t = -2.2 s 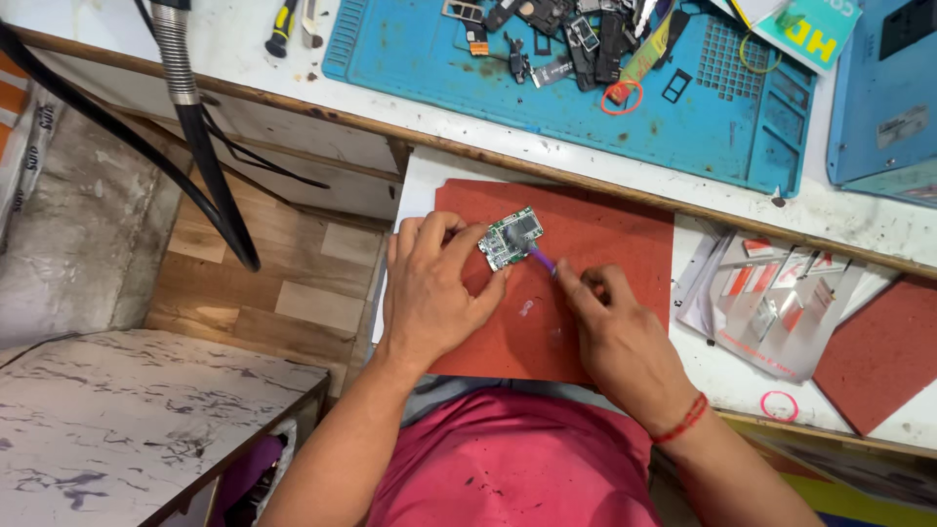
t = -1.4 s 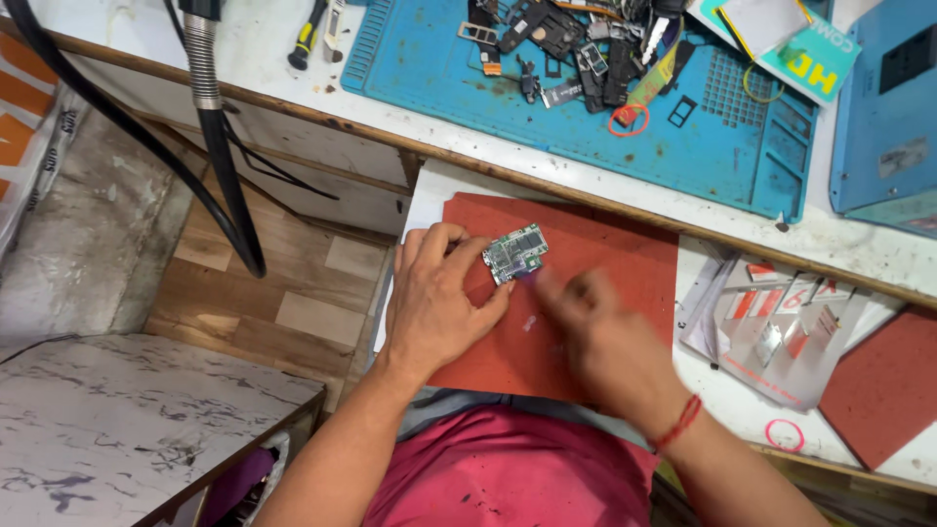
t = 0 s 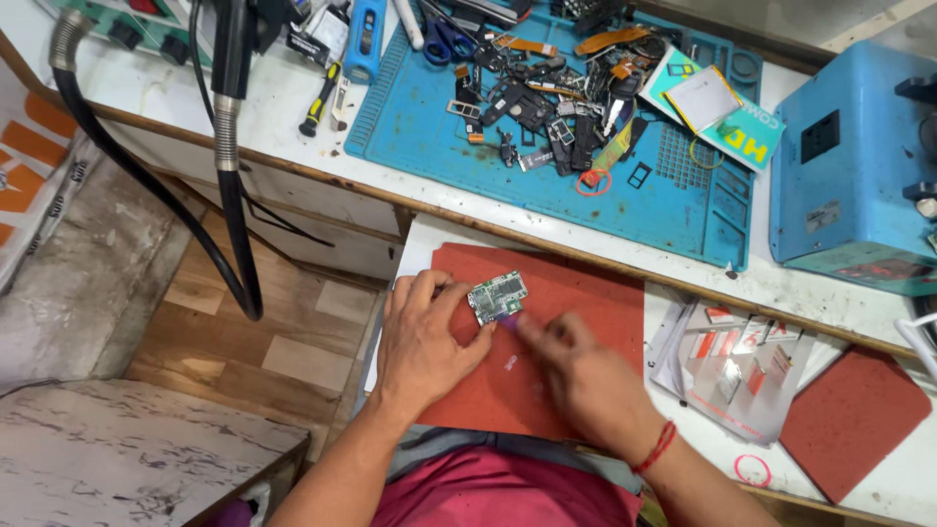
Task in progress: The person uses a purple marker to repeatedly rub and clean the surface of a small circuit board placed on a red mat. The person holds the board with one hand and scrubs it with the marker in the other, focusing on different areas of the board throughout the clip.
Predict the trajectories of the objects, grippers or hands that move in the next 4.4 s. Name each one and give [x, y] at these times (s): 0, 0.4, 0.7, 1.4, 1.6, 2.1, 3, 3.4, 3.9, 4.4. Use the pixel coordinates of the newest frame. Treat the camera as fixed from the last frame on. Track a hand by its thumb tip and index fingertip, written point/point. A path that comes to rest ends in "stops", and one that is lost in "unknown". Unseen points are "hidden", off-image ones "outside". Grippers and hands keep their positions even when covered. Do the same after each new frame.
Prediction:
purple marker-like cleaning brush: [512, 321] [522, 294] [530, 291] [526, 292] [516, 314] [507, 341] [536, 303] [517, 319] [527, 296] [530, 324]
right hand: [546, 362]/[517, 318] [558, 338]/[541, 300] [568, 341]/[545, 291] [567, 340]/[544, 290] [557, 354]/[526, 305] [530, 358]/[498, 320] [565, 360]/[533, 314] [555, 355]/[528, 317] [564, 351]/[532, 305] [577, 370]/[543, 320]

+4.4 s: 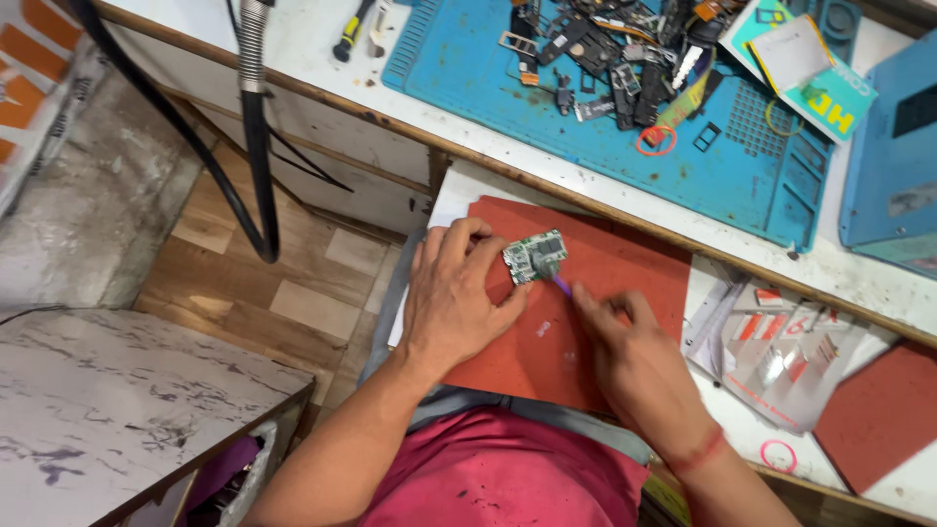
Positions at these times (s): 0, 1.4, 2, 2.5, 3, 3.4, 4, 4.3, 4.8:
purple marker-like cleaning brush: [561, 284] [531, 280] [540, 272] [543, 274] [554, 263] [518, 282] [554, 244] [528, 263] [521, 272]
left hand: [521, 289]/[502, 244] [513, 293]/[493, 250] [514, 293]/[493, 249] [515, 290]/[496, 248] [517, 287]/[497, 243] [514, 287]/[496, 244] [518, 287]/[497, 235] [517, 284]/[498, 225] [515, 285]/[498, 228]
right hand: [606, 336]/[575, 281] [572, 325]/[545, 275] [587, 327]/[553, 266] [582, 316]/[553, 266] [590, 314]/[569, 265] [574, 325]/[538, 274] [604, 299]/[558, 255] [580, 296]/[538, 260] [577, 304]/[535, 268]

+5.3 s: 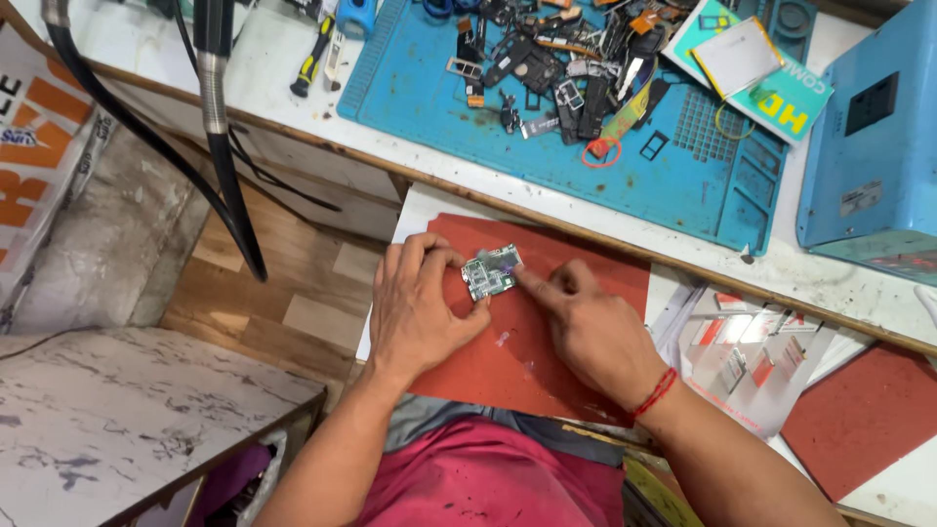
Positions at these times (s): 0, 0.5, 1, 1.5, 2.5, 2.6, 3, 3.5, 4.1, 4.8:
purple marker-like cleaning brush: [511, 269] [506, 271] [506, 281] [501, 286] [506, 279] [509, 260] [521, 280] [510, 265] [519, 268] [515, 253]
left hand: [481, 301]/[458, 262] [482, 296]/[459, 248] [482, 298]/[463, 251] [484, 298]/[468, 256] [484, 302]/[459, 244] [482, 301]/[457, 245] [482, 300]/[462, 259] [488, 294]/[466, 245] [484, 299]/[462, 248] [483, 300]/[464, 259]
right hand: [560, 305]/[521, 263] [555, 307]/[519, 264] [560, 312]/[518, 274] [563, 320]/[520, 282] [552, 304]/[514, 263] [549, 315]/[510, 275] [566, 311]/[534, 268] [561, 294]/[521, 254] [555, 311]/[515, 275] [558, 306]/[519, 264]

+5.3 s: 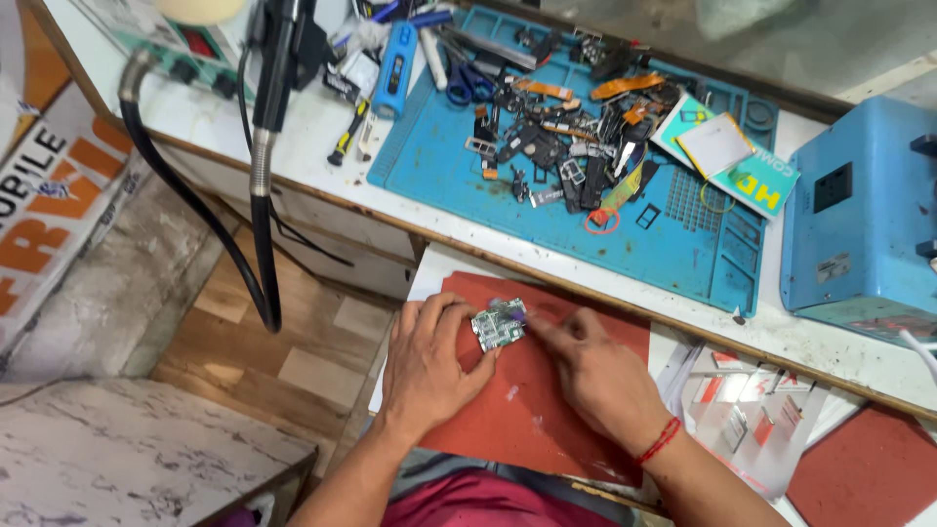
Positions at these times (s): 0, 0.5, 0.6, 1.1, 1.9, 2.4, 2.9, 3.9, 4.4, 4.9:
purple marker-like cleaning brush: [520, 316] [501, 344] [523, 309] [507, 333] [525, 321] [535, 307] [527, 300] [495, 343] stops
right hand: [564, 353]/[533, 310] [555, 370]/[516, 330] [564, 359]/[531, 318] [559, 369]/[520, 320] [565, 351]/[533, 310] [565, 351]/[541, 312] [567, 350]/[531, 310] [544, 377]/[505, 342] [557, 376]/[520, 331] [555, 371]/[516, 330]

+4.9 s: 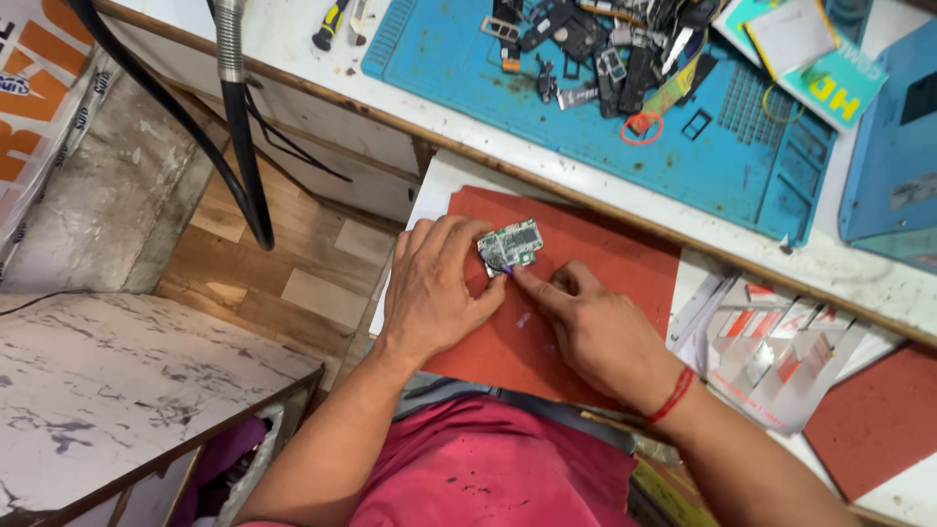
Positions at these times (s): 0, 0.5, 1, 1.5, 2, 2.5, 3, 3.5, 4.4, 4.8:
purple marker-like cleaning brush: [508, 269] [507, 264] [519, 265] [535, 244] [527, 242] [516, 252] [519, 274] [514, 271] [521, 258] [535, 264]
right hand: [568, 305]/[528, 259] [562, 300]/[522, 260] [573, 297]/[538, 256] [577, 300]/[539, 253] [575, 304]/[533, 256] [561, 301]/[520, 257] [563, 325]/[527, 265] [549, 317]/[522, 274] [553, 303]/[524, 258] [575, 308]/[541, 267]

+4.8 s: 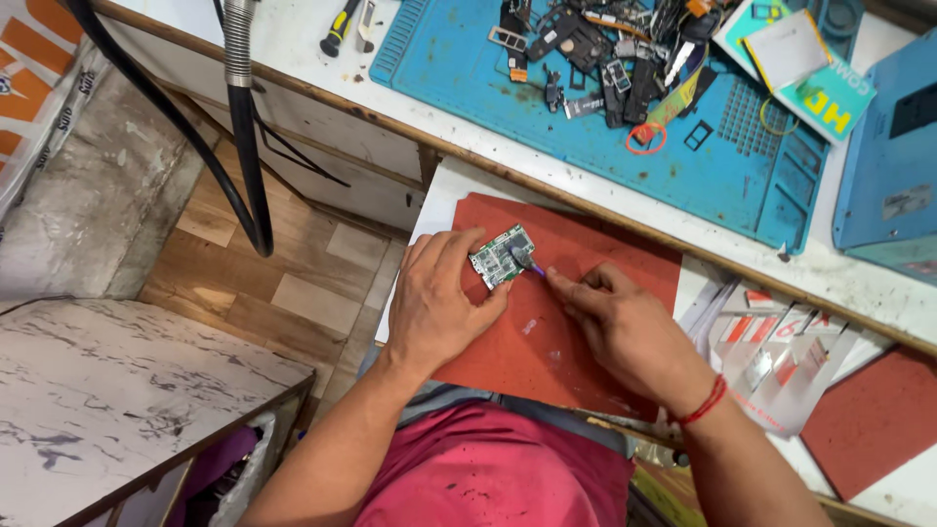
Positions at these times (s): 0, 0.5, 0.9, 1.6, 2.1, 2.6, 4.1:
small green circuit board: [502, 256] [503, 255] [508, 254] [510, 256] [489, 261] [489, 261] [522, 268]
purple marker-like cleaning brush: [537, 269] [511, 268] [522, 253] [522, 254] [514, 251] [521, 251] [551, 278]
left hand: [504, 282]/[483, 229] [501, 282]/[484, 233] [503, 280]/[486, 231] [527, 289]/[509, 240] [683, 460]/[688, 340] [557, 367]/[551, 291] [516, 299]/[501, 261]
right hand: [577, 312]/[544, 272] [551, 310]/[521, 270] [554, 294]/[529, 253] [562, 301]/[535, 255] [549, 295]/[526, 256] [557, 294]/[533, 256] [587, 327]/[558, 271]

